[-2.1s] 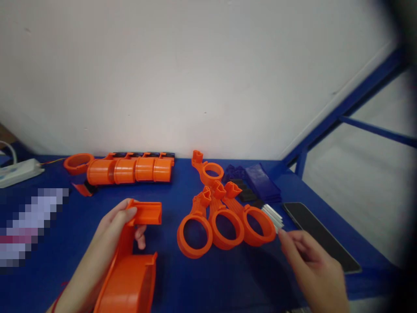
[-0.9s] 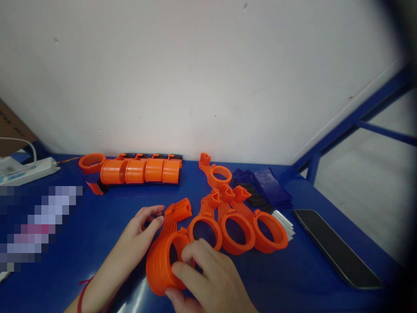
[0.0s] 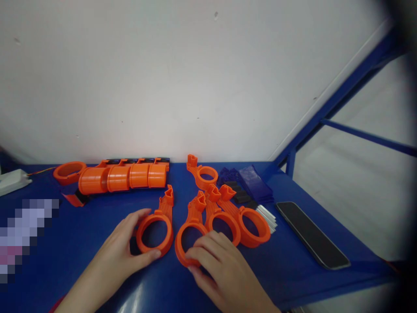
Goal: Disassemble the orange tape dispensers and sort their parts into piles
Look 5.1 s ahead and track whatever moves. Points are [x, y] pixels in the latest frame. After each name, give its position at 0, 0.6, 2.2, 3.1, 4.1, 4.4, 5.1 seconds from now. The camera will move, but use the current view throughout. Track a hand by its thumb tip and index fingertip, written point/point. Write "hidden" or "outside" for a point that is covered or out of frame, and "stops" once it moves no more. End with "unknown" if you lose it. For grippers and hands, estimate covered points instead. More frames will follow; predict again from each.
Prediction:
orange tape dispenser frame: [157, 226] [178, 197] [187, 188] stops
orange tape dispenser frame: [192, 233] [194, 235] [199, 238] [196, 210] stops
orange tape dispenser frame: [158, 174] [158, 174] [161, 184] [146, 250] [140, 257] [137, 263] [151, 263]
translucent blue side cover: hidden hidden hidden [172, 217] [161, 224] [157, 229] [165, 223]
small blue end cap: hidden hidden hidden [165, 197] [151, 200] [147, 206] [156, 214]
black roller: hidden hidden hidden [155, 199] hidden hidden [141, 214]
serrated metal blade: hidden hidden hidden [157, 192] [145, 193] [139, 199] [143, 206]
left hand: [157, 246]/[152, 214] [171, 208]/[167, 197] [166, 195]/[163, 172] [112, 296]/[119, 260] [141, 205]/[145, 203] [137, 206]/[149, 205] [153, 223]/[158, 220]
right hand: [193, 264]/[189, 262] [196, 262]/[189, 258] [218, 265]/[208, 270] [175, 230]/[174, 236] [178, 235]/[170, 230] [175, 237]/[167, 235] [167, 225]/[165, 225]

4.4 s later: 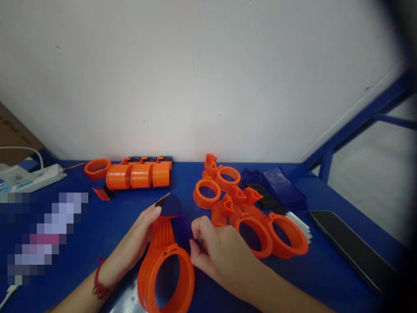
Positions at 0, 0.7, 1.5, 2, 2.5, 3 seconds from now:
orange tape dispenser frame: [166, 264] [180, 267] [177, 273] [173, 278] [174, 271] [176, 269]
translucent blue side cover: [182, 230] [191, 225] [189, 230] [189, 234] [189, 238] [190, 231]
small blue end cap: [171, 206] [182, 216] [178, 219] [177, 222] [174, 223] [177, 219]
serrated metal blade: [163, 198] [169, 206] hidden hidden hidden hidden
left hand: [162, 205]/[173, 205] [180, 225]/[184, 221] [181, 224]/[179, 226] [184, 226]/[181, 227] [181, 222]/[177, 213] [186, 219]/[183, 215]
right hand: [201, 241]/[193, 238] [194, 228]/[191, 227] [191, 231]/[190, 237] [190, 236]/[190, 248] [189, 242]/[190, 249] [193, 237]/[192, 244]

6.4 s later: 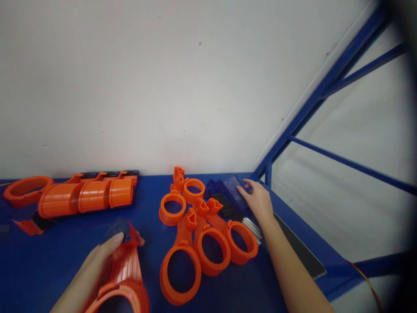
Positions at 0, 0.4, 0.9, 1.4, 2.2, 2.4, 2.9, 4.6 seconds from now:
orange tape dispenser frame: [122, 285] [118, 296] [129, 296] [136, 301] [137, 306] [136, 305] [137, 302] hidden
small blue end cap: [119, 231] [129, 232] [159, 238] [163, 240] [165, 244] [164, 245] [164, 246] [224, 186]
black roller: hidden hidden [143, 239] [149, 246] [149, 250] [148, 250] [149, 251] hidden
serrated metal blade: hidden hidden [144, 229] [149, 235] [149, 240] [147, 241] [149, 240] hidden
left hand: [126, 227]/[134, 232] [123, 225]/[140, 235] [144, 238]/[153, 231] [151, 252]/[160, 246] [153, 250]/[150, 266] [153, 253]/[144, 270] [150, 252]/[145, 270] unknown
right hand: [240, 184]/[243, 180] [235, 182]/[232, 179] [157, 258]/[156, 233] [164, 256]/[163, 248] [165, 263]/[172, 254] [165, 263]/[169, 252] [162, 268]/[172, 254] [218, 188]/[223, 181]

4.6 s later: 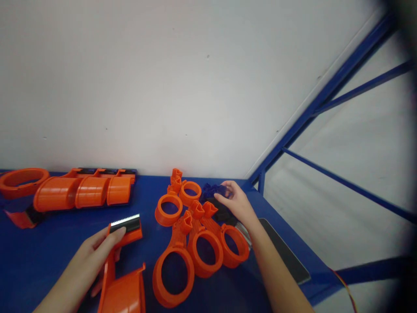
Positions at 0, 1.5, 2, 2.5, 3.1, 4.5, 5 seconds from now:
orange tape dispenser frame: hidden [122, 280] [127, 279] [132, 277] [126, 286] [125, 307] [120, 304]
small blue end cap: [220, 190] [212, 189] hidden hidden hidden hidden hidden
black roller: hidden [126, 227] [125, 222] [125, 222] [129, 225] [134, 232] [141, 238]
serrated metal blade: hidden [124, 220] [123, 213] [121, 215] [127, 218] [133, 224] [136, 228]
right hand: [214, 192]/[219, 186] [216, 180]/[212, 179] [135, 264]/[136, 250] [139, 248]/[145, 242] [136, 256]/[149, 248] [141, 250]/[149, 250] [139, 240]/[150, 241]

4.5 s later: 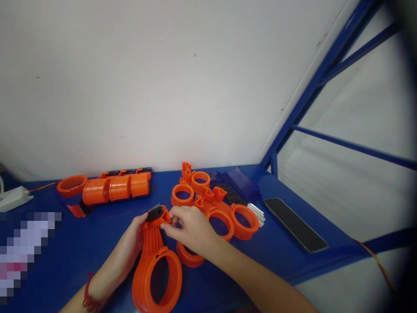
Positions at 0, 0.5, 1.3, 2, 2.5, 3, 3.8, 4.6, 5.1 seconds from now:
orange tape dispenser frame: [156, 263] [153, 263] hidden hidden [149, 259] [155, 266] [152, 270] [148, 262] [150, 261]
black roller: [156, 214] [161, 217] [262, 208] [251, 203] [242, 201] hidden hidden hidden hidden
serrated metal blade: [154, 208] [159, 212] hidden hidden [152, 208] [159, 211] [165, 218] [244, 211] [262, 227]
right hand: [163, 226]/[169, 226] [159, 217]/[168, 220] [261, 211]/[257, 206] [248, 206]/[248, 202] [259, 201]/[250, 194] [179, 214]/[178, 211] [173, 222]/[175, 224] [250, 215]/[254, 222] [265, 226]/[267, 231]

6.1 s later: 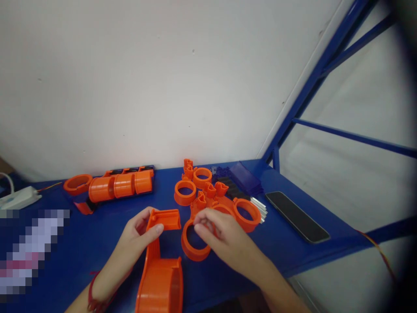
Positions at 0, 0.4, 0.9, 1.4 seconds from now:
orange tape dispenser frame: [158, 265] [160, 245] [158, 252] [158, 250]
left hand: [163, 222]/[163, 215] [156, 206]/[161, 205] [164, 211]/[166, 205] [162, 214]/[163, 202]
right hand: [197, 224]/[196, 229] [181, 251]/[183, 250] [158, 286]/[160, 276] [161, 274]/[158, 279]

